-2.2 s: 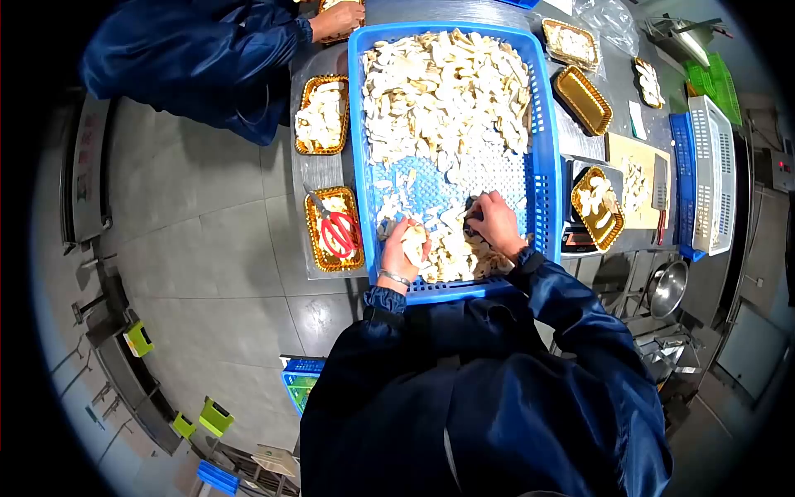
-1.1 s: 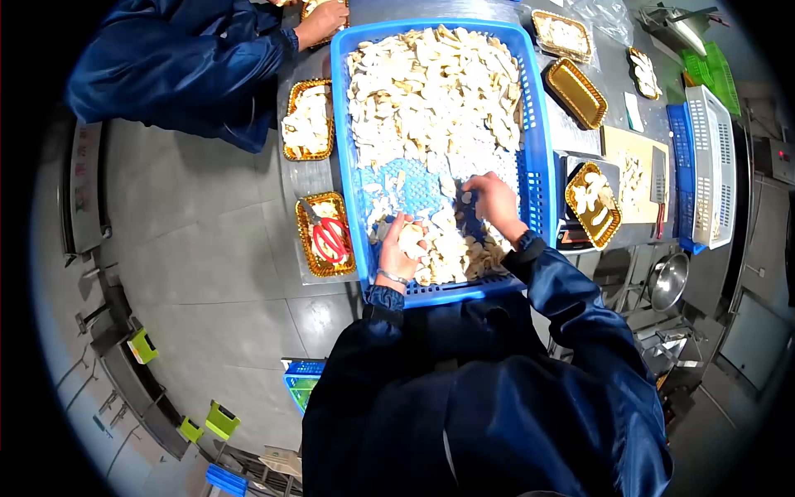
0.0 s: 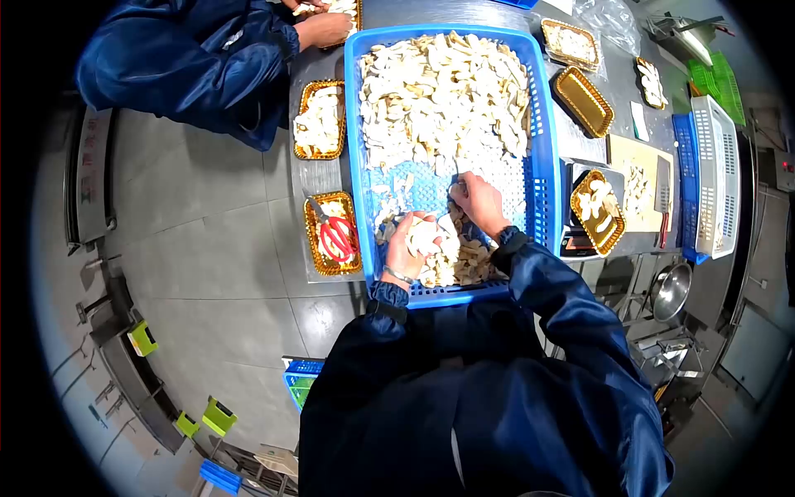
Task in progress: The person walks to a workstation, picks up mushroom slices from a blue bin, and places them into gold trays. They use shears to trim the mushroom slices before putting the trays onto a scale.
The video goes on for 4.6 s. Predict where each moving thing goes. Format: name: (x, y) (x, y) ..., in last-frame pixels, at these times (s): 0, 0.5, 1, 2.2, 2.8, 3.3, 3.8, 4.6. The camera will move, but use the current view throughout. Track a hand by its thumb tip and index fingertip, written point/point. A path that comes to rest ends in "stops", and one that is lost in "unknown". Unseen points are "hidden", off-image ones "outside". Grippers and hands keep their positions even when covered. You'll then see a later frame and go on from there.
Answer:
handful of mushroom slices: (425, 237) (424, 237) (419, 233) (411, 235) (416, 239) (411, 247) stops
left hand: (408, 211)/(421, 212) (407, 212)/(419, 210) (399, 211)/(411, 207) (395, 214)/(405, 211) (402, 218)/(412, 214) stops
right hand: (455, 188)/(463, 182) (453, 182)/(461, 181) (430, 199)/(435, 198) (465, 194)/(467, 188) (458, 204)/(467, 204) (451, 194)/(449, 188) (453, 210)/(454, 208) (467, 169)/(474, 173)

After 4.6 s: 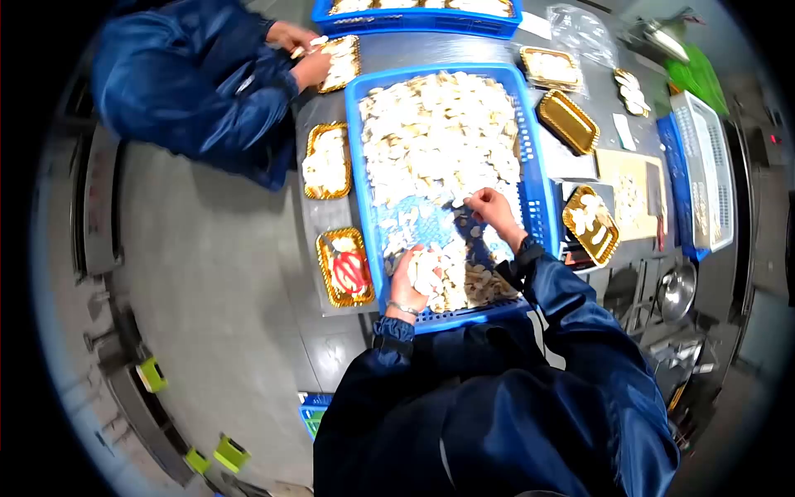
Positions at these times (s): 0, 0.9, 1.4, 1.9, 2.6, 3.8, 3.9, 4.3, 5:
handful of mushroom slices: (425, 272) (570, 264) (586, 225) (586, 225) (586, 225) hidden hidden hidden hidden
left hand: (408, 248)/(421, 245) (581, 237)/(591, 240) (586, 207)/(578, 205) (549, 221)/(551, 220) (524, 237)/(527, 237) (402, 237)/(411, 230) (397, 222)/(408, 214) (392, 225)/(399, 218) (386, 226)/(394, 219)
right hand: (466, 197)/(473, 201) (609, 250)/(611, 244) (602, 246)/(604, 242) (626, 218)/(624, 214) (623, 219)/(623, 213) (477, 171)/(477, 180) (457, 188)/(455, 195) (438, 133)/(445, 130) (423, 125)/(422, 134)

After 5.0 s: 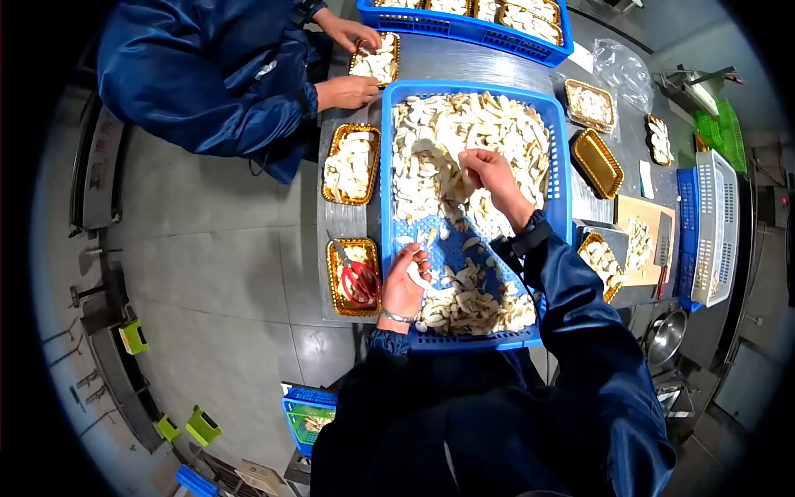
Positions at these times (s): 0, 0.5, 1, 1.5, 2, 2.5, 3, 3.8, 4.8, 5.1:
handful of mushroom slices: (419, 275) (422, 276) (411, 274) (413, 280) (416, 285) (419, 300) (422, 315) (431, 299) (312, 333) (307, 324)
large mushroom slice: hidden (446, 189) (424, 226) (428, 245) (443, 271) hidden hidden hidden hidden hidden
left hand: (407, 251)/(415, 244) (412, 250)/(421, 245) (399, 244)/(404, 238) (413, 249)/(409, 242) (431, 280)/(429, 272) (418, 320)/(422, 312) (405, 288)/(420, 284) (441, 302)/(444, 298) (315, 338)/(316, 327) (303, 327)/(310, 320)
right hand: (462, 151)/(459, 159) (462, 186)/(459, 194) (445, 218)/(442, 222) (449, 238)/(446, 244) (467, 236)/(466, 242) (454, 229)/(449, 218) (456, 280)/(455, 281) (455, 307)/(449, 309) (346, 277)/(358, 268) (335, 281)/(347, 277)

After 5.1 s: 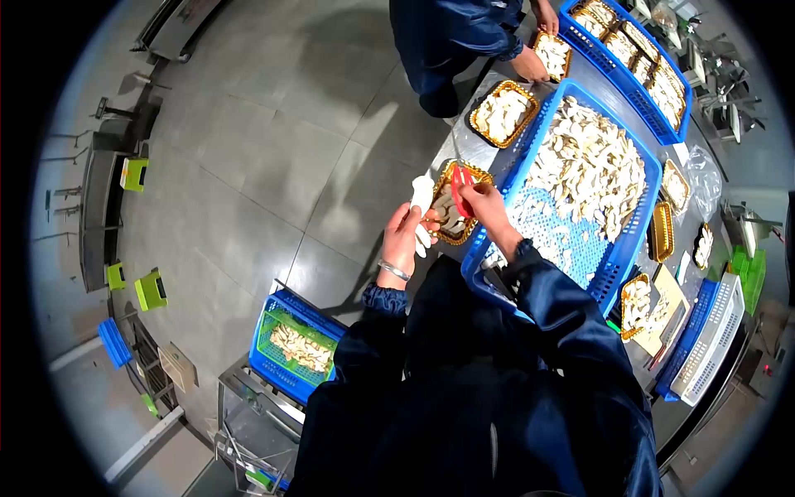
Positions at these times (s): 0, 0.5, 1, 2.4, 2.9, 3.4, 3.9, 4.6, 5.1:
red-handled shears: (462, 189) (525, 290) (527, 309) (475, 169) (493, 204) (481, 187) stops
handful of mushroom slices: (422, 203) (502, 250) (504, 270) (459, 237) (462, 238) (449, 228) (438, 217) (541, 250) (527, 247)
left hand: (419, 203)/(425, 202) (511, 233)/(512, 239) (513, 258)/(513, 264) (461, 210)/(464, 212) (479, 209)/(479, 207) (467, 203)/(468, 204) (454, 192)/(456, 196) (538, 218)/(549, 234) (535, 230)/(536, 227)
right hand: (462, 184)/(465, 191) (524, 297)/(518, 284) (527, 312)/(521, 311) (487, 184)/(505, 175) (497, 225)/(516, 214) (558, 203)/(554, 198) (586, 203)/(584, 204) (568, 245)/(562, 249) (576, 225)/(580, 226)

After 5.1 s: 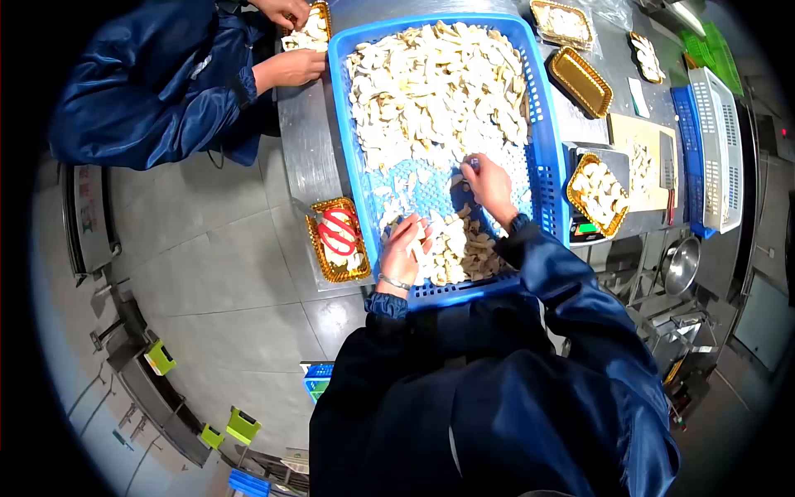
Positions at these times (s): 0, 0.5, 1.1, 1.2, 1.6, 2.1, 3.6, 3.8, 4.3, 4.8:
handful of mushroom slices: (417, 242) (432, 226) (434, 223) (433, 222) (427, 216) (421, 227) (462, 230) (455, 232) (445, 229) (433, 229)
left hand: (412, 221)/(415, 213) (422, 204)/(431, 200) (413, 197)/(431, 194) (411, 198)/(431, 194) (393, 195)/(424, 186) (413, 207)/(420, 203) (443, 202)/(461, 206) (443, 206)/(456, 208) (429, 200)/(444, 200) (412, 204)/(427, 205)
right hand: (463, 169)/(470, 163) (486, 174)/(483, 172) (472, 176)/(475, 166) (499, 139)/(506, 121) (513, 162)/(505, 154) (511, 181)/(510, 177) (490, 213)/(488, 218) (496, 191)/(499, 188) (465, 192)/(468, 189) (457, 156)/(470, 159)

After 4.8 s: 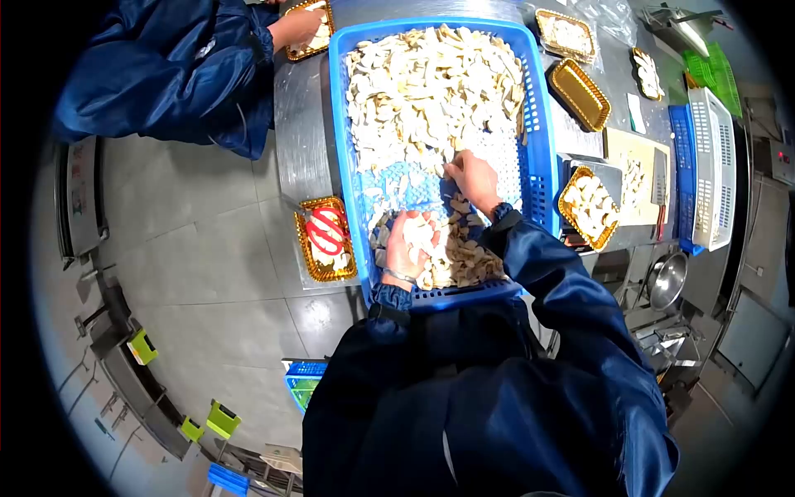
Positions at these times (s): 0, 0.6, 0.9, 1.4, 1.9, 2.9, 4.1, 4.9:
handful of mushroom slices: (420, 235) (412, 224) (410, 231) (423, 232) (427, 241) (564, 247) (625, 230) (625, 230)
left hand: (400, 209)/(415, 210) (386, 205)/(413, 193) (387, 210)/(403, 203) (402, 207)/(417, 206) (411, 214)/(421, 212) (540, 202)/(545, 206) (561, 201)/(562, 199) (547, 215)/(549, 212)
right hand: (448, 164)/(461, 167) (435, 226)/(431, 221) (432, 272)/(432, 266) (458, 173)/(465, 176) (461, 207)/(469, 208) (610, 234)/(607, 233) (614, 240)/(606, 243) (621, 222)/(616, 222)

